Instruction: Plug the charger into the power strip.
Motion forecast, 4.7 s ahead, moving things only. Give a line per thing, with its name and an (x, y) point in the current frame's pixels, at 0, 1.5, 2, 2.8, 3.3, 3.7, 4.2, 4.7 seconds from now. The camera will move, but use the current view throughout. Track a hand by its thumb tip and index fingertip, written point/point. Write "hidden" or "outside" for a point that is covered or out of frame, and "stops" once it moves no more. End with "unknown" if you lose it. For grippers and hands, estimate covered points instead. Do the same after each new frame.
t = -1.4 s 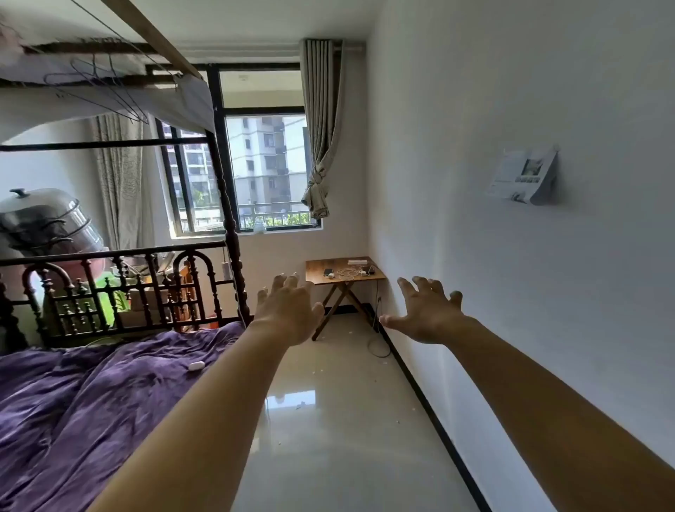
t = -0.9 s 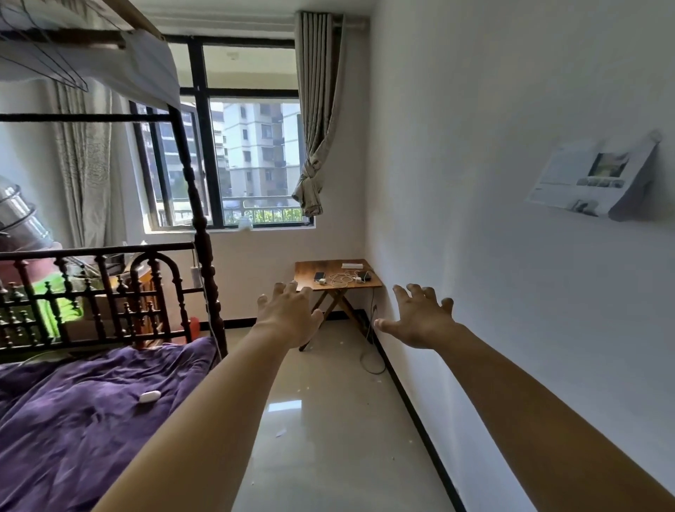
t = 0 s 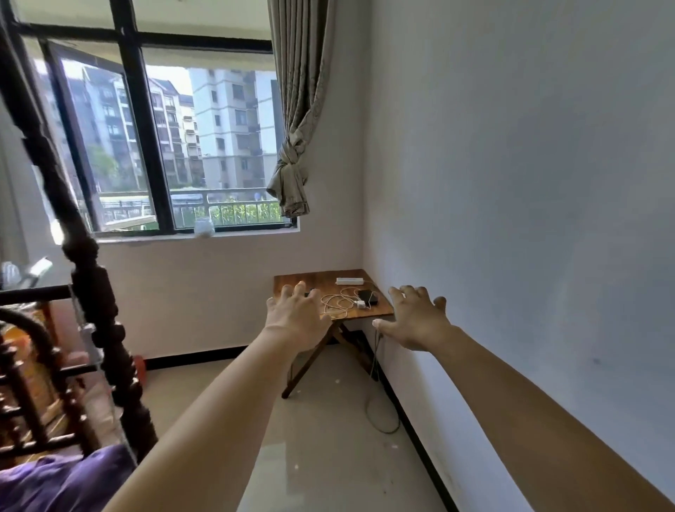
white charger plug: (361, 304) (361, 304) (361, 304) (357, 297) (361, 260) (353, 270) stops
left hand: (329, 314)/(318, 290) (339, 245)/(336, 240) (343, 273)/(341, 273) (340, 298)/(343, 293) (342, 281)/(343, 277) stops
right hand: (374, 317)/(390, 284) (353, 248)/(358, 241) (361, 277)/(364, 277) (353, 293)/(358, 294) (361, 257)/(360, 259) (354, 268)/(357, 269) (354, 272)/(358, 272) (349, 273)/(354, 272)

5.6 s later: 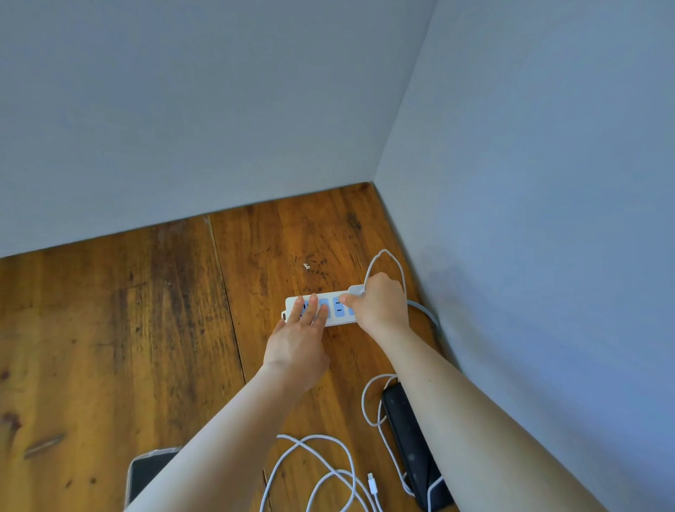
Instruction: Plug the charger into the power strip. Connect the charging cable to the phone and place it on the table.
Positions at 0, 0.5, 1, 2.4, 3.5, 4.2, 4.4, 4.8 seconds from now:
black phone: (413, 445) (413, 445) (413, 445) outside outside outside outside outside
white charging cable: (374, 389) (375, 397) (380, 400) outside outside outside outside outside
left hand: (323, 345)/(324, 297) (336, 399)/(337, 355) (351, 475)/(360, 432) outside outside outside outside outside
right hand: (341, 292)/(361, 289) (383, 374)/(388, 355) (389, 507)/(383, 511) outside outside outside outside outside

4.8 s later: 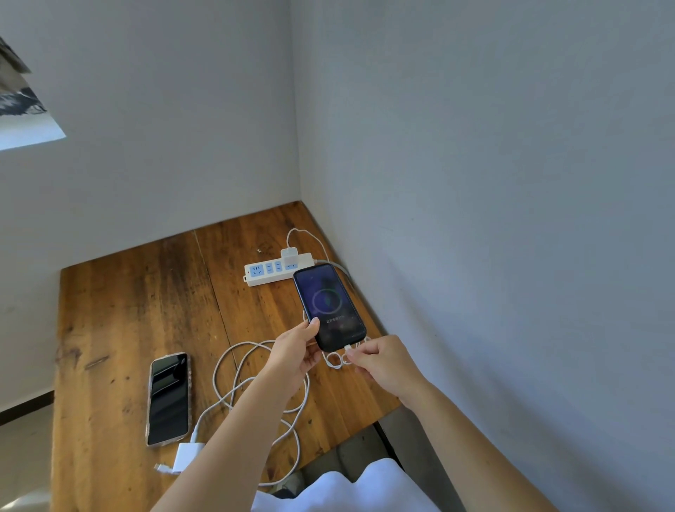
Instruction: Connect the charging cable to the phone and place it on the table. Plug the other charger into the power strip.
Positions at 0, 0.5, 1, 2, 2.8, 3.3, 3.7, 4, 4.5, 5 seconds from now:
black phone: (329, 307) (329, 307) (330, 308) (332, 309) (346, 342) (351, 355) (356, 352) stops
white charger plug: (188, 456) (188, 456) (188, 456) (188, 456) (188, 456) (188, 456) (188, 456) (188, 456) (190, 448) (216, 368)
white charging cable: (335, 359) (335, 360) (335, 361) (335, 362) (319, 305) (328, 311) (322, 310) stops
long white charging cable: (243, 380) (243, 380) (243, 380) (243, 380) (243, 380) (243, 380) (243, 380) (243, 380) (243, 380) (248, 417)
left hand: (319, 320)/(318, 320) (317, 319)/(314, 322) (319, 320)/(315, 322) (318, 322)/(316, 322) (343, 350)/(337, 352) (344, 366)/(345, 371) (262, 423)/(257, 406) (159, 506)/(135, 491) outside/(139, 483) (207, 368)/(221, 376)
right hand: (345, 347)/(343, 364) (345, 351)/(342, 359) (346, 351)/(342, 362) (346, 354)/(347, 367) (365, 372)/(361, 374) (369, 390)/(364, 390) (309, 412)/(306, 411) (206, 458)/(211, 448) (173, 455)/(201, 424) (216, 351)/(216, 358)

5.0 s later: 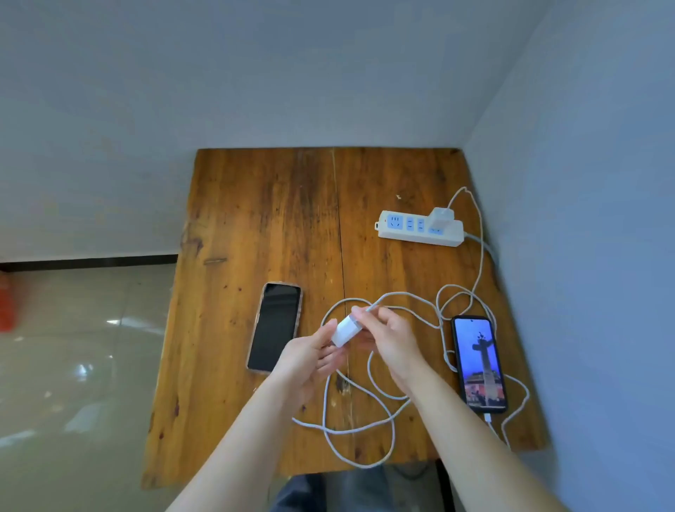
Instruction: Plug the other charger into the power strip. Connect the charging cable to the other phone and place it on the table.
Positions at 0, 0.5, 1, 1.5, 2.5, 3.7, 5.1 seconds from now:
white charger plug: (347, 329) (410, 228) (406, 195) (406, 206) (396, 211) (401, 214) (401, 214)
phone in clear patterned case: (275, 326) (275, 326) (275, 326) (275, 326) (275, 326) (278, 324) (332, 321)
long white charging cable: (364, 396) (398, 336) (396, 319) (377, 315) (384, 324) (379, 350) (378, 431)
left hand: (336, 324)/(345, 338) (407, 226)/(398, 225) (398, 237)/(383, 226) (372, 225)/(381, 193) (383, 250)/(383, 219) (288, 354)/(250, 325) (337, 351)/(319, 341)
right hand: (354, 311)/(349, 318) (423, 214)/(419, 213) (408, 184)/(409, 192) (405, 198)/(406, 196) (390, 212)/(392, 202) (310, 417)/(300, 400) (381, 378)/(384, 409)

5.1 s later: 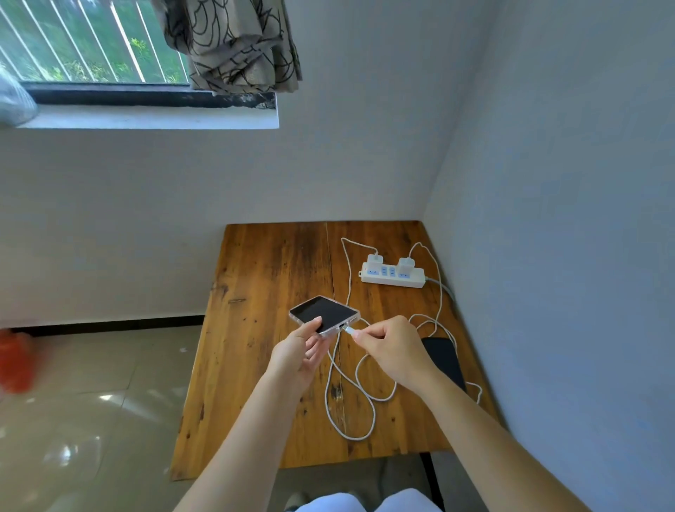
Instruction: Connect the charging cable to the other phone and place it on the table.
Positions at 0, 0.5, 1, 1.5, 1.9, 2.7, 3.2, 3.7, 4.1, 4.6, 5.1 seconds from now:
phone in clear patterned case: (324, 315) (324, 306) (318, 295) (326, 288) (329, 289) (328, 288) (328, 287) (328, 288) stops
left hand: (326, 320)/(316, 326) (329, 314)/(320, 317) (324, 308)/(318, 312) (322, 309)/(331, 306) (323, 311)/(332, 306) (323, 309)/(331, 305) (323, 309)/(331, 305) (324, 309)/(331, 307) stops
right hand: (352, 329)/(356, 352) (350, 322)/(353, 343) (346, 315)/(349, 339) (350, 325)/(346, 341) (350, 326)/(347, 344) (350, 326)/(347, 343) (350, 327)/(346, 342) (351, 326)/(348, 342) (350, 325)/(348, 343) (350, 329)/(347, 343) (348, 330)/(345, 344)

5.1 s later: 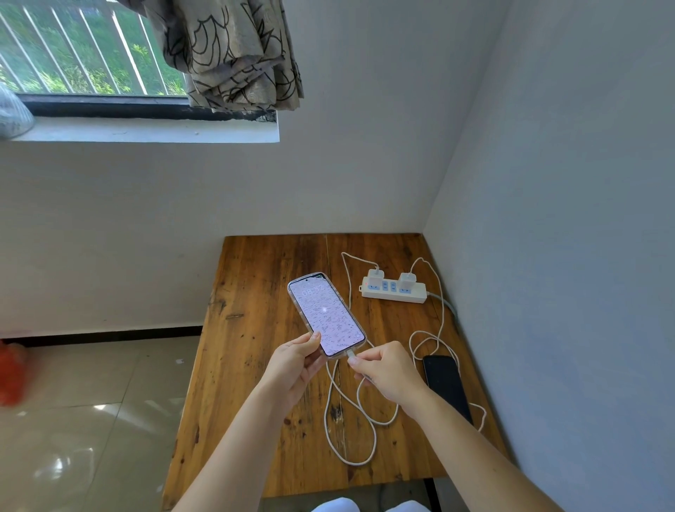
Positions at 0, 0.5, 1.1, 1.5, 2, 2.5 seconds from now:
phone in clear patterned case: (326, 315) (325, 318) (313, 322) (301, 327) (301, 351) (300, 353)
long white charging cable: (354, 403) (354, 404) (350, 401) (356, 366) (364, 377) (364, 379)
left hand: (321, 337)/(329, 333) (320, 340)/(327, 336) (308, 344)/(313, 340) (294, 347)/(294, 346) (291, 364)/(285, 367) (282, 377)/(282, 371)
right hand: (349, 356)/(346, 371) (348, 359)/(347, 376) (337, 373)/(336, 378) (339, 398)/(340, 393) (337, 428)/(335, 424) (331, 440)/(333, 426)

